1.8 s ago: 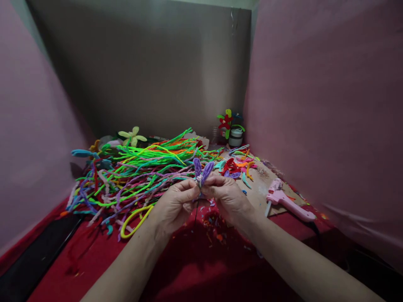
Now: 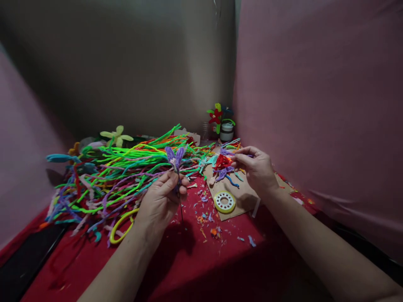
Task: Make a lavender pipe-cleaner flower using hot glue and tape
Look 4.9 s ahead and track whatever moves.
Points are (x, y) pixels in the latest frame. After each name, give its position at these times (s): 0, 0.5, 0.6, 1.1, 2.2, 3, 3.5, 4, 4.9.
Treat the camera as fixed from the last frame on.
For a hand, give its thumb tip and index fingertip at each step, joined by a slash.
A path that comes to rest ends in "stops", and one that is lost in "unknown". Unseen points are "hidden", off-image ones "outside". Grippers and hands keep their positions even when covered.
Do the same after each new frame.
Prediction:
pink hot glue gun: (271, 187) (271, 187) (271, 187) (271, 187) (272, 182) (208, 168) (208, 171) (201, 174) (207, 174)
purple pipe-cleaner flower on wire stem: (176, 163) (199, 174) (201, 176) (203, 177) (184, 165) (154, 159) (160, 160) stops
purple pipe-cleaner petal: (228, 154) (207, 168) (209, 170) (211, 173) (204, 173) (175, 158) (177, 161) stops
left hand: (181, 175)/(180, 179) (202, 187)/(204, 192) (202, 188)/(203, 192) (202, 192)/(201, 197) (188, 178)/(186, 182) (162, 169)/(160, 172) (166, 169)/(166, 174) (167, 170)/(169, 175) (168, 171)/(170, 175)
right hand: (234, 156)/(236, 155) (204, 192)/(209, 190) (203, 192)/(207, 188) (210, 176)/(212, 180) (278, 192)/(275, 175) (211, 185)/(209, 190) (211, 183)/(202, 180) (204, 182)/(193, 168) (208, 185)/(200, 173)

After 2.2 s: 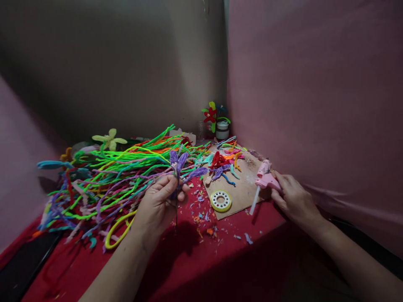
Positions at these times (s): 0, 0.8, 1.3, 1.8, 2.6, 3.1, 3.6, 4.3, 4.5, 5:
pink hot glue gun: (267, 179) (201, 168) (202, 171) (195, 174) (201, 173) (203, 173) (234, 177) (263, 181) (261, 181) (267, 183)
purple pipe-cleaner flower on wire stem: (176, 166) (146, 162) (152, 162) (154, 162) (155, 163) (155, 162) (149, 161) (162, 161) (165, 160) (178, 160)
purple pipe-cleaner petal: (198, 173) (167, 160) (170, 162) (171, 164) (171, 165) (171, 164) (168, 162) (181, 162) (184, 162) (198, 159)
left hand: (181, 179)/(179, 183) (154, 171)/(153, 174) (158, 171)/(159, 176) (160, 172)/(162, 177) (161, 172)/(163, 176) (161, 172)/(162, 177) (157, 171)/(158, 175) (168, 173)/(169, 173) (172, 171)/(172, 174) (187, 172)/(187, 172)
right hand: (274, 189)/(271, 172) (204, 185)/(202, 191) (204, 183)/(196, 180) (197, 183)/(186, 169) (202, 185)/(194, 173) (204, 186)/(195, 178) unknown

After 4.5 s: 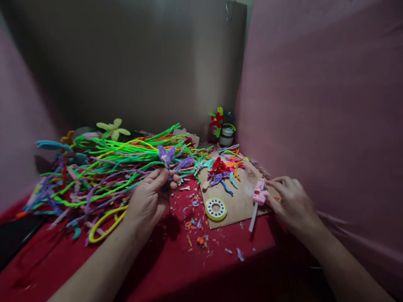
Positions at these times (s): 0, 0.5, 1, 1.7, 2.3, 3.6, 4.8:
pink hot glue gun: (261, 195) (268, 199) (268, 199) (268, 199) (268, 199) hidden (259, 192)
purple pipe-cleaner flower on wire stem: (166, 159) (179, 161) (184, 162) (188, 165) (188, 167) (174, 162) (181, 166)
purple pipe-cleaner petal: (185, 164) (200, 164) (197, 160) (197, 159) (196, 162) (183, 156) hidden
left hand: (171, 171)/(170, 174) (187, 175)/(187, 174) (186, 175)/(187, 176) (193, 178)/(190, 184) (194, 182)/(194, 182) (179, 174)/(179, 177) (183, 180)/(184, 184)
right hand: (263, 193)/(258, 184) (192, 178)/(191, 182) (190, 172)/(189, 175) (192, 174)/(190, 174) (192, 177)/(192, 178) (229, 169)/(227, 175) (256, 192)/(250, 179)

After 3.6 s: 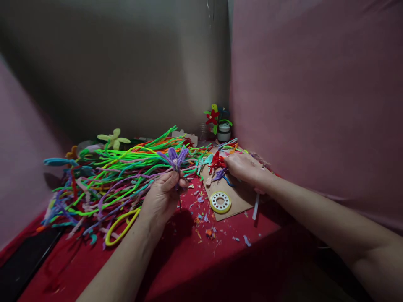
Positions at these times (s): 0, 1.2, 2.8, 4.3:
pink hot glue gun: hidden (258, 180) hidden (198, 175)
purple pipe-cleaner flower on wire stem: (174, 162) (182, 165) (150, 157) (162, 159)
purple pipe-cleaner petal: hidden (201, 164) (170, 152) (179, 156)
left hand: (180, 172)/(181, 175) (184, 177)/(186, 181) (157, 165)/(159, 169) (168, 170)/(170, 176)
right hand: (229, 163)/(228, 169) (256, 182)/(250, 169) unknown

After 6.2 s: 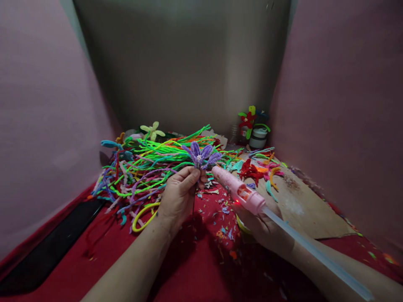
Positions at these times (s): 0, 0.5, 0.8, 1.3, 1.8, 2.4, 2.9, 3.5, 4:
pink hot glue gun: (242, 192) (243, 193) (242, 192) (241, 196) (240, 199) (311, 212) (317, 209) (327, 215) (327, 215)
purple pipe-cleaner flower on wire stem: (198, 158) (198, 158) (198, 158) (197, 158) (190, 155) (192, 153) (195, 155) (203, 161) (212, 165)
purple pipe-cleaner petal: (214, 158) (214, 158) (214, 158) (212, 159) (208, 155) (213, 155) (218, 157) (230, 160) (227, 159)
left hand: (202, 171)/(204, 176) (203, 171)/(203, 176) (202, 171)/(203, 176) (202, 171)/(202, 176) (196, 168)/(195, 172) (199, 168)/(196, 172) (202, 172)/(200, 174) (209, 179)/(211, 181) (214, 179)/(216, 183)

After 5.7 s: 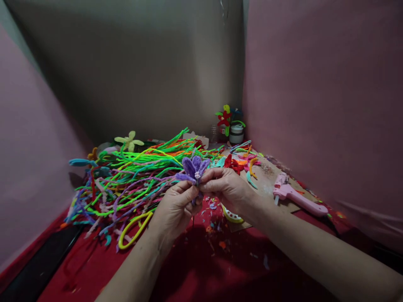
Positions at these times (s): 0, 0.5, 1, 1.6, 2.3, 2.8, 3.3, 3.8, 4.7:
purple pipe-cleaner flower on wire stem: (195, 173) (194, 169) (191, 168) (181, 163) (181, 164) (183, 165) (186, 169) (195, 173) (192, 172)
purple pipe-cleaner petal: (232, 182) (232, 182) (232, 182) (232, 182) (232, 172) (205, 182) (201, 186) (213, 189) (217, 184)
left hand: (200, 187)/(200, 185) (198, 184)/(196, 191) (196, 181)/(196, 188) (189, 180)/(189, 183) (188, 180)/(189, 182) (190, 181)/(195, 181) (193, 187)/(197, 189) (200, 191)/(202, 195) (198, 189)/(200, 191)
right hand: (201, 191)/(203, 183) (212, 173)/(209, 166) (226, 162)/(224, 168) (240, 175)/(236, 178) (241, 169)/(236, 170) (216, 176)/(215, 175) (213, 184)/(212, 180) (217, 187)/(220, 180) (231, 184)/(229, 174)

